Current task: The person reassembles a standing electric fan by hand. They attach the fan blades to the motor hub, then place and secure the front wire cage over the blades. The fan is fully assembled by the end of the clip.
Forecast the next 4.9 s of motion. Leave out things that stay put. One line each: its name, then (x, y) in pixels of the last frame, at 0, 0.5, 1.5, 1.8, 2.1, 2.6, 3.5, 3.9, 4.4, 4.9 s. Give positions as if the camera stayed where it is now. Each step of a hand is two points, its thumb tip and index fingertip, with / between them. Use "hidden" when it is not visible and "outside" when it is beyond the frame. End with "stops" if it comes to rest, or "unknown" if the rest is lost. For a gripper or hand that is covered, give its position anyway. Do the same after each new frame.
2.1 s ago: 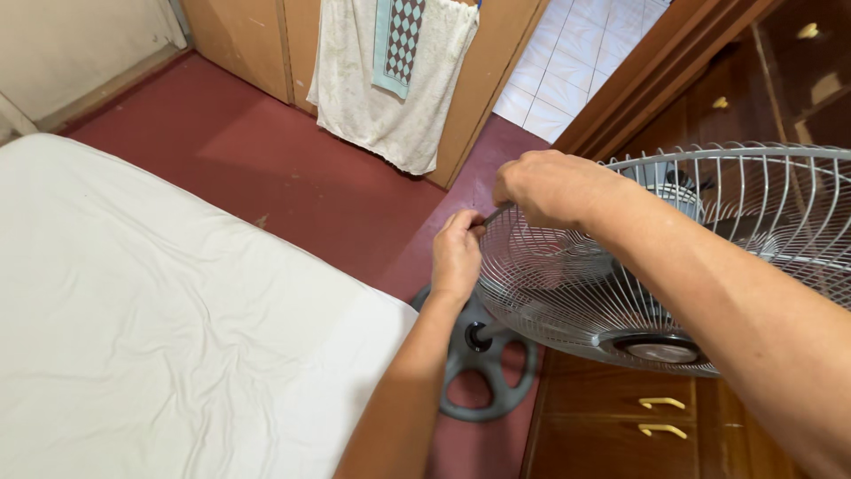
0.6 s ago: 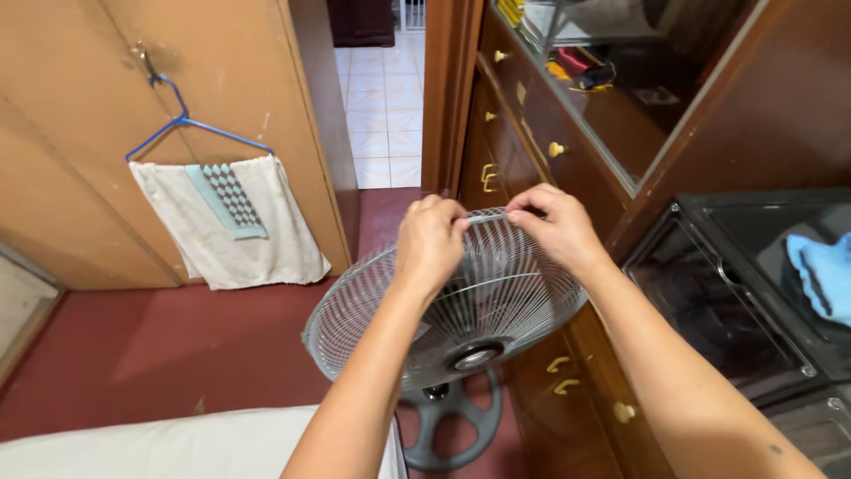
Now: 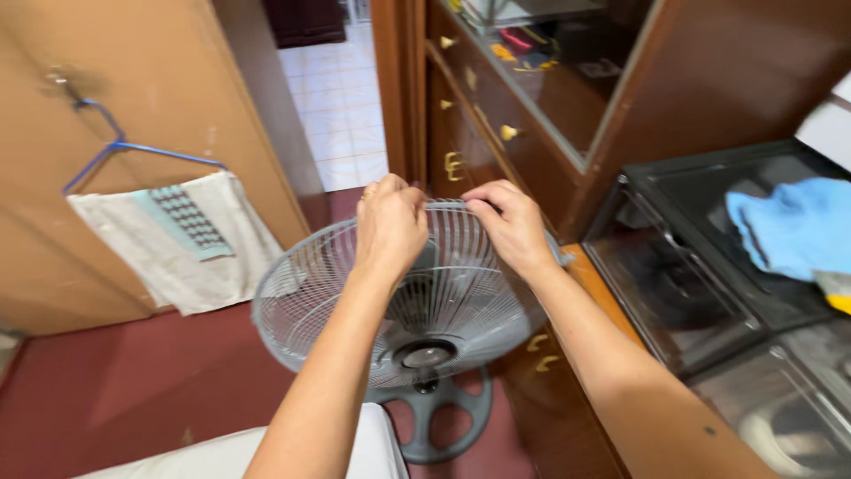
round wire front fan cage: (420, 299) (401, 303) (400, 301) (398, 297) (395, 298) (395, 300) (390, 300) (378, 304) (380, 304) (375, 290)
left hand: (421, 205)/(423, 204) (546, 198)/(544, 190) (529, 214)/(533, 210) (531, 212)/(533, 208) (533, 211)/(532, 204) (538, 244)/(547, 201) (538, 294)/(540, 301) (513, 303)/(508, 303) (517, 311)/(512, 306) (486, 350)/(488, 345)
right hand: (475, 206)/(473, 200) (559, 260)/(568, 247) (545, 242)/(547, 232) (545, 240)/(545, 230) (543, 237)/(542, 230) (546, 234)/(540, 227) (544, 234)/(541, 226) (544, 232)/(542, 227) (545, 235)/(541, 221) (565, 245)/(552, 233)

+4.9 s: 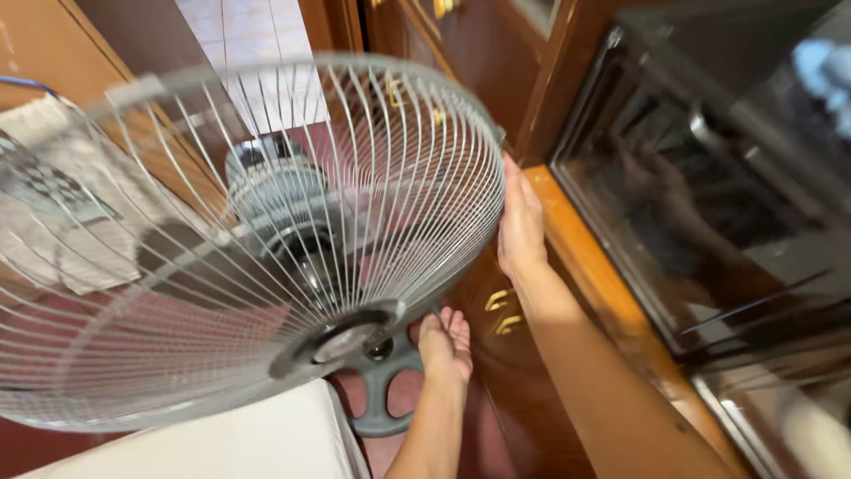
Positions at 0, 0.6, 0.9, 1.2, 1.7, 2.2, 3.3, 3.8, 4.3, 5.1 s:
round wire front fan cage: (266, 259) (320, 246) (321, 248) (321, 251) (322, 249) (309, 256) (364, 224) (372, 228) stops
left hand: (432, 316)/(436, 309) (378, 312)/(385, 301) (380, 313)/(377, 301) (380, 310)/(378, 298) (372, 311)/(362, 301) (394, 311)/(372, 294) (281, 346)/(279, 340) (281, 350)/(275, 342) (295, 349)/(294, 342) (282, 345)/(277, 337)
right hand: (516, 174)/(500, 158) (453, 275)/(450, 267) (443, 276)/(439, 266) (441, 272)/(437, 265) (439, 271)/(438, 261) (445, 268)/(445, 257) (333, 333)/(333, 325) (322, 326)/(323, 323) (317, 333)/(313, 328) (316, 329)/(314, 323)

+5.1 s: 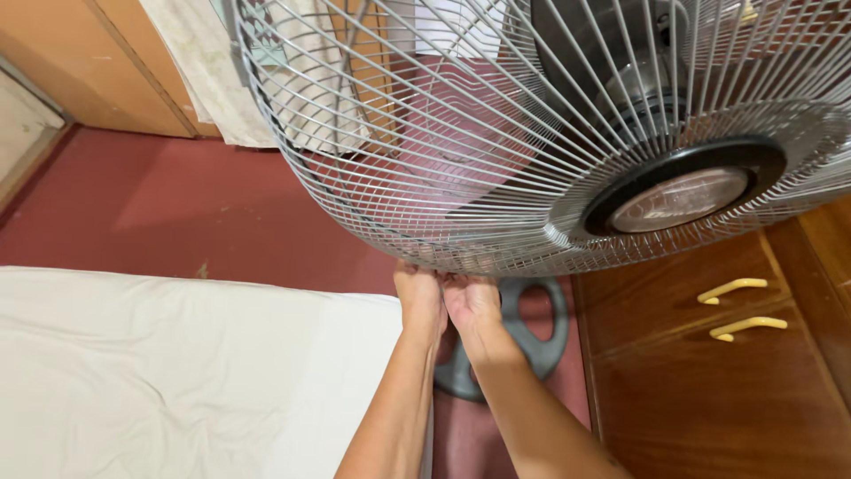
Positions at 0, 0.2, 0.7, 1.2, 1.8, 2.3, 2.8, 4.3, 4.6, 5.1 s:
round wire front fan cage: (618, 136) (630, 137) (624, 95) (672, 59) outside (617, 103) (632, 91) (628, 76) (617, 81) (634, 82)
left hand: (435, 248)/(430, 238) (418, 248)/(422, 235) (315, 201)/(324, 189) (307, 139)/(317, 130) unknown
right hand: (467, 250)/(464, 244) (474, 254)/(468, 248) (391, 289)/(379, 297) (328, 258)/(324, 274) unknown

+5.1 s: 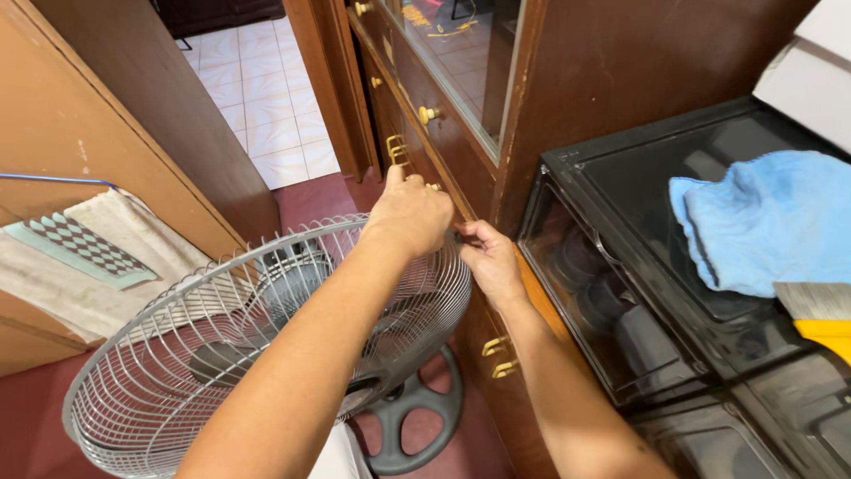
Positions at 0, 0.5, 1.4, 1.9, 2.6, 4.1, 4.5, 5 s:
round wire front fan cage: (277, 353) (276, 352) (292, 328) (315, 320) (344, 306) (292, 349) stops
left hand: (427, 228)/(426, 218) (427, 230)/(427, 220) (466, 366)/(470, 370) (349, 387)/(355, 372) (328, 382)/(329, 374) (426, 226)/(426, 219) (428, 225)/(428, 221) (433, 227)/(432, 225)
right hand: (457, 249)/(451, 229) (464, 246)/(457, 225) (485, 277)/(476, 267) (444, 317)/(432, 315) (438, 312)/(431, 309) (461, 245)/(458, 230) (465, 248)/(459, 234) (474, 248)/(466, 234)

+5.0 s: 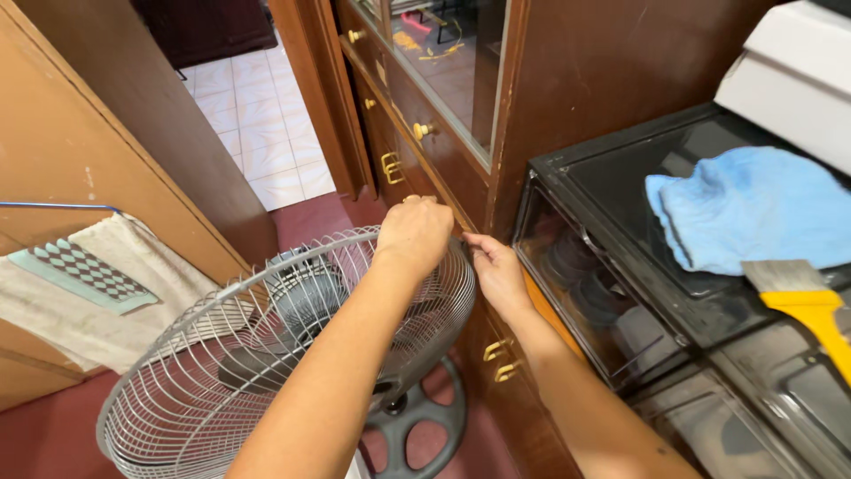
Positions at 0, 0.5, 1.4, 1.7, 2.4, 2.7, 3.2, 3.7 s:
round wire front fan cage: (295, 359) (319, 357) (324, 350) (320, 343) stops
left hand: (435, 227)/(434, 225) (309, 253)/(309, 248) (258, 340)/(241, 292) (229, 397)/(226, 386) outside outside outside outside
right hand: (476, 249)/(467, 236) (409, 231)/(404, 212) (388, 303)/(389, 252) (423, 333)/(419, 287) (461, 443)/(455, 398) (513, 454)/(514, 423) outside outside

